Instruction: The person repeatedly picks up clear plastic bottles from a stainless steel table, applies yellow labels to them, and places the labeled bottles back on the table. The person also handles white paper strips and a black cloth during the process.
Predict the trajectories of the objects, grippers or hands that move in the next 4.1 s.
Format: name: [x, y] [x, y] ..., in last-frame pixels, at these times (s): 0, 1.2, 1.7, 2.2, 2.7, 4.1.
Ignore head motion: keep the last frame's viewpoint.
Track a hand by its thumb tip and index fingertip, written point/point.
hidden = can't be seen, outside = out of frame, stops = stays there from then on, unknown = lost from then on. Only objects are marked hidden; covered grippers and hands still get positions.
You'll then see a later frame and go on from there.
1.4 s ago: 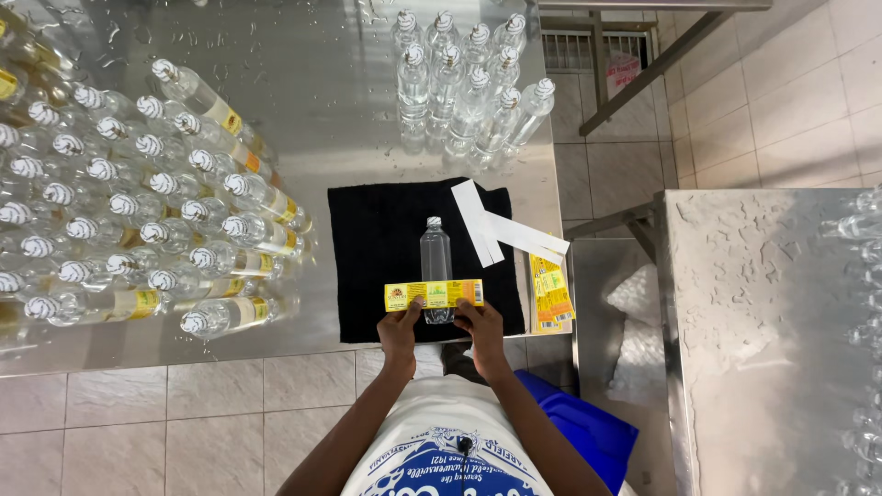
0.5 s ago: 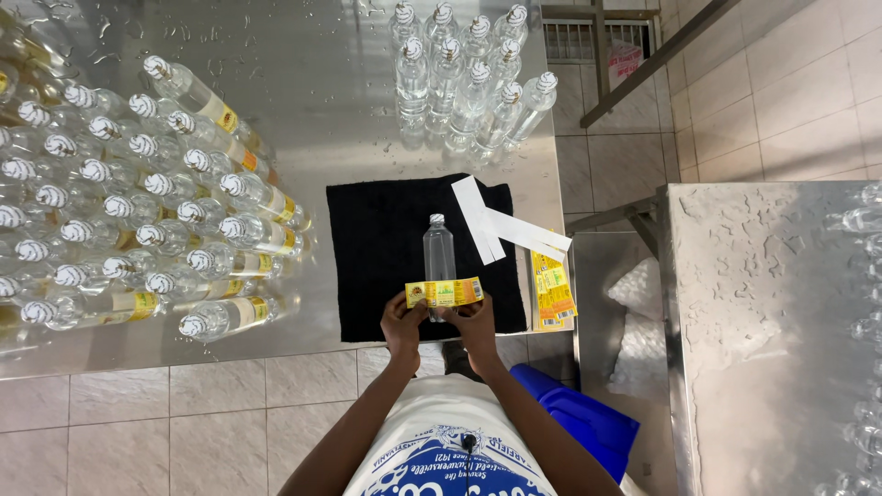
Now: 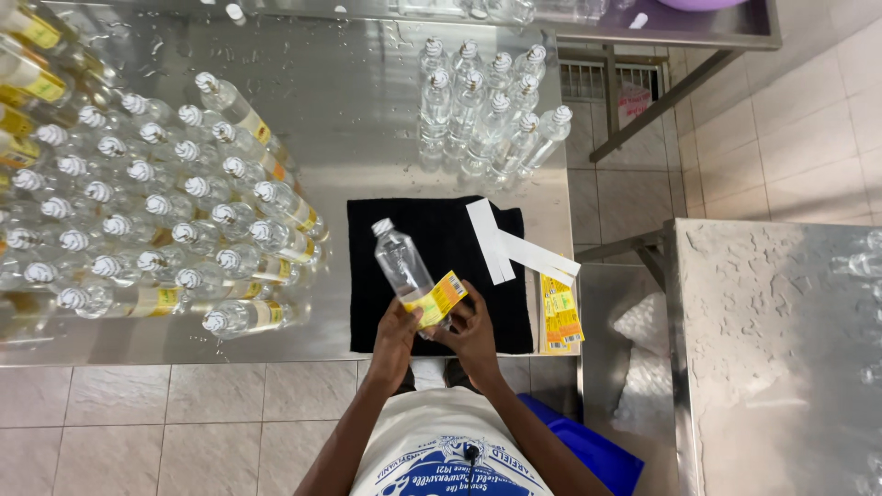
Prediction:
clear plastic bottle: [408, 273] [292, 315] [281, 304] [267, 297] stops
clear plastic bottle: [543, 142] [543, 142] [562, 158] [455, 291] stops
yellow label: [434, 302] [312, 316] [303, 302] [287, 297] stops
yellow label: hidden hidden hidden hidden [561, 308] [482, 275]
left hand: [422, 309]/[416, 283] [315, 326]/[290, 312] [306, 318]/[284, 322] [303, 308]/[291, 331] [513, 304]/[519, 284] [474, 276]/[473, 274]
right hand: [422, 335]/[463, 281] [522, 199]/[542, 175] [537, 164]/[573, 141] [444, 302]/[463, 295] [568, 314]/[581, 307] [477, 290]/[491, 259]

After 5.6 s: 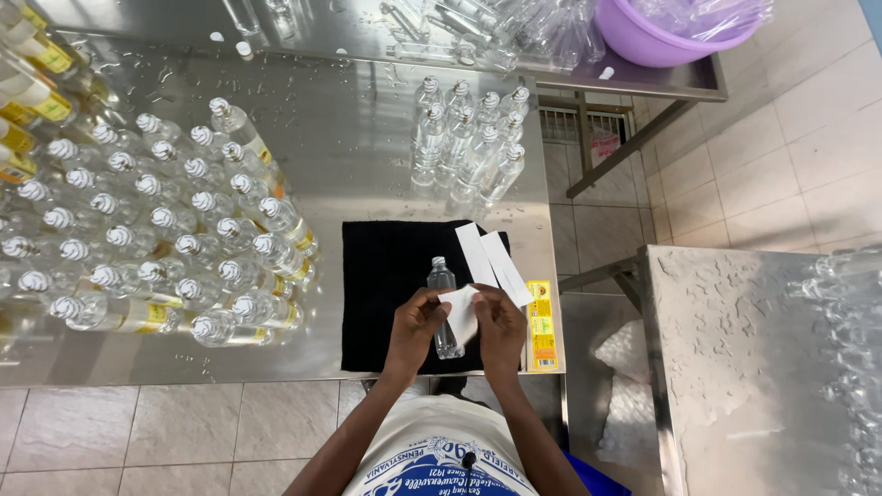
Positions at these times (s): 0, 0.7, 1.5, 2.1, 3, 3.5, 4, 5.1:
clear plastic bottle: [444, 307] [444, 307] [444, 307] [444, 307] [444, 307] [444, 307] [444, 307] [381, 306]
yellow label: [460, 311] [475, 299] [502, 287] [596, 283] [453, 283] [451, 327] [448, 332] [420, 309]
white backing paper strip: hidden hidden [483, 294] [472, 247] stops
left hand: [447, 304]/[452, 290] [470, 282]/[464, 259] [478, 279]/[485, 276] [455, 208]/[430, 208] [441, 290]/[435, 288] [433, 334]/[425, 339] [431, 347]/[401, 337] [421, 323]/[405, 300]
right hand: [477, 296]/[472, 294] [496, 294]/[491, 290] [505, 293]/[500, 284] [609, 300]/[604, 298] [491, 323]/[487, 316] [467, 327]/[468, 332] [467, 331]/[468, 335] [423, 344]/[471, 292]

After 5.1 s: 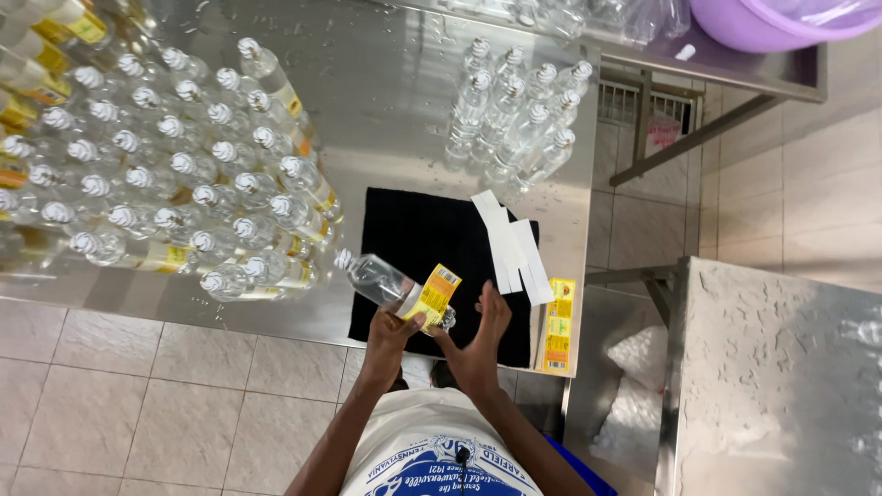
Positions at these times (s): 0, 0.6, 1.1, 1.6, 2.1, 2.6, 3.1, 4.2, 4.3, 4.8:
clear plastic bottle: [391, 288] [301, 324] [236, 310] stops
clear plastic bottle: [549, 157] [549, 157] [554, 158] [467, 280] stops
yellow label: [431, 298] [330, 327] [259, 307] stops
yellow label: [558, 325] [558, 325] [558, 325] [558, 325] [559, 323] [564, 325] [506, 297] [482, 315] [490, 306] [491, 301]
left hand: [431, 310]/[419, 281] [344, 337]/[335, 318] [265, 308]/[225, 308] [311, 322]/[254, 335] [435, 305]/[411, 283] [502, 317]/[500, 295] [493, 296]/[493, 303] [467, 281]/[474, 269] [477, 288]/[479, 271] [485, 293]/[491, 274]
right hand: [430, 330]/[489, 284] [431, 269]/[443, 235] [522, 169]/[572, 163] [453, 289]/[475, 285] [563, 328]/[570, 325] [575, 330]/[581, 329] [498, 308]/[516, 283] [534, 305]/[524, 305] [516, 307]/[514, 304] [514, 299]/[505, 305]

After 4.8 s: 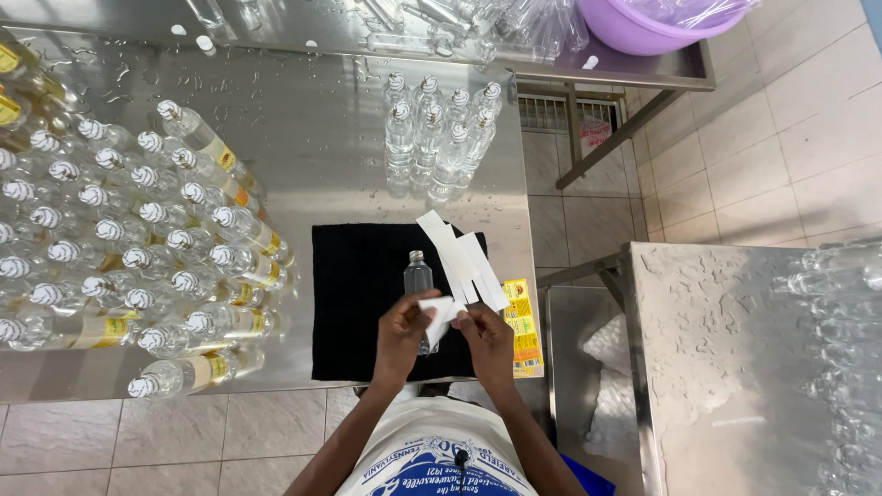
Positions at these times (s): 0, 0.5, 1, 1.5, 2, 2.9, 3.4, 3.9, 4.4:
yellow label: [441, 317] [437, 316] [455, 308] [482, 308] [562, 282] [551, 308] [579, 314] [523, 301] [430, 307]
white backing paper strip: hidden hidden hidden [470, 312] [471, 247] [514, 259] [452, 226] [446, 235] [446, 235]
left hand: [433, 309]/[436, 291] [436, 295]/[421, 267] [436, 328]/[449, 308] [464, 295]/[474, 292] [429, 216]/[433, 208] [511, 265]/[512, 271] [447, 231]/[431, 225] [514, 324]/[504, 294] [429, 309]/[427, 308]
right hand: [462, 311]/[455, 318] [478, 310]/[477, 296] [473, 310]/[471, 309] [486, 311]/[480, 303] [600, 308]/[598, 305] [575, 320]/[569, 320] [597, 320]/[594, 318] [537, 306]/[536, 301] [475, 342]/[464, 344]

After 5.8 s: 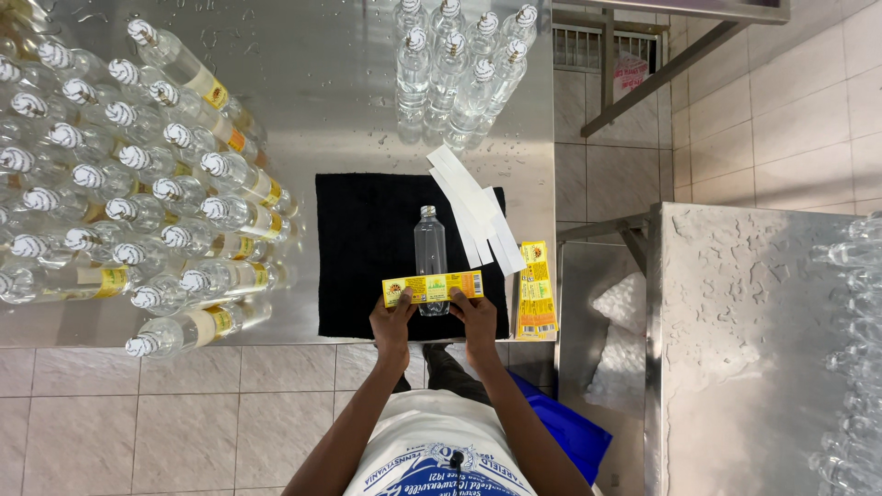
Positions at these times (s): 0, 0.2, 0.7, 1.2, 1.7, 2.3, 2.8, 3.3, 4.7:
clear plastic bottle: [225, 278] [225, 278] [225, 278] [225, 278] [225, 278] [225, 278] [200, 267] stops
clear plastic bottle: [185, 331] [185, 331] [185, 331] [185, 331] [185, 331] [167, 330] [101, 294] [84, 298] [84, 298]
clear plastic bottle: [431, 260] [431, 260] [414, 254] [328, 293] [294, 327] [234, 308] [189, 303] stops
clear plastic bottle: [471, 96] [471, 96] [471, 96] [471, 96] [471, 96] [471, 96] [471, 96] [471, 95] [431, 271]
yellow label: [433, 288] [433, 286] [429, 284] [363, 294] [312, 339] hidden hidden [213, 301] [213, 301]
left hand: [409, 290]/[403, 287] [414, 286]/[411, 286] [402, 287]/[390, 272] [377, 307]/[364, 290] [333, 352]/[298, 323] [220, 313]/[135, 330] [183, 310]/[123, 305] [291, 333]/[245, 324] [527, 305]/[522, 285]
right hand: [450, 287]/[451, 290] [442, 289]/[451, 286] [416, 302]/[439, 278] [367, 333]/[402, 269] [304, 366]/[292, 319] [216, 336]/[239, 252] [216, 327]/[230, 247] [448, 104]/[499, 88] [554, 295]/[557, 291]

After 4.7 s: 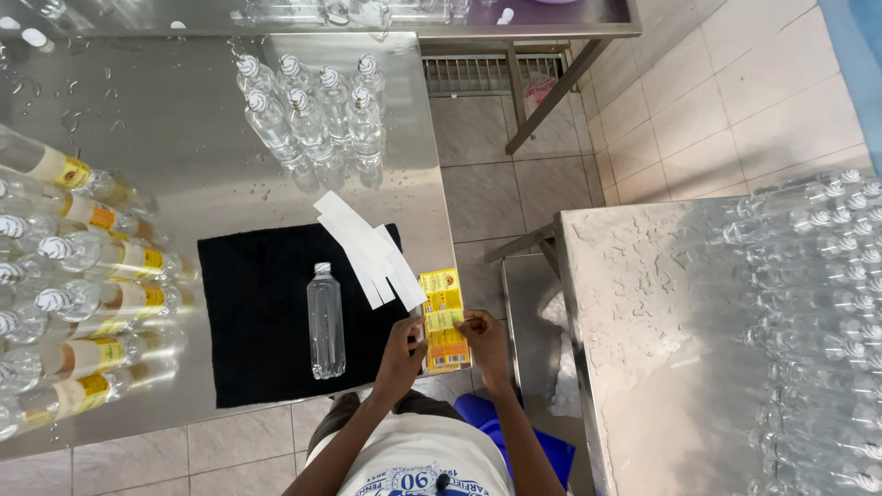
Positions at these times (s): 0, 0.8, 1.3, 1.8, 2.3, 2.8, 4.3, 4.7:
yellow label: [444, 320] [332, 332] [296, 346] [301, 343] [317, 333] [309, 342] [308, 342] [304, 363]
left hand: [426, 338]/[423, 317] [319, 316]/[323, 313] [298, 329]/[317, 322] [310, 322]/[323, 308] [320, 310]/[327, 297] [298, 321]/[283, 292] [312, 321]/[322, 311] [317, 328]/[333, 317]
right hand: [452, 323]/[458, 317] [371, 356]/[361, 344] [320, 338]/[327, 311] [321, 337]/[327, 313] [322, 339]/[344, 298] [374, 322]/[376, 292] [323, 335]/[326, 309] [344, 323]/[334, 315]

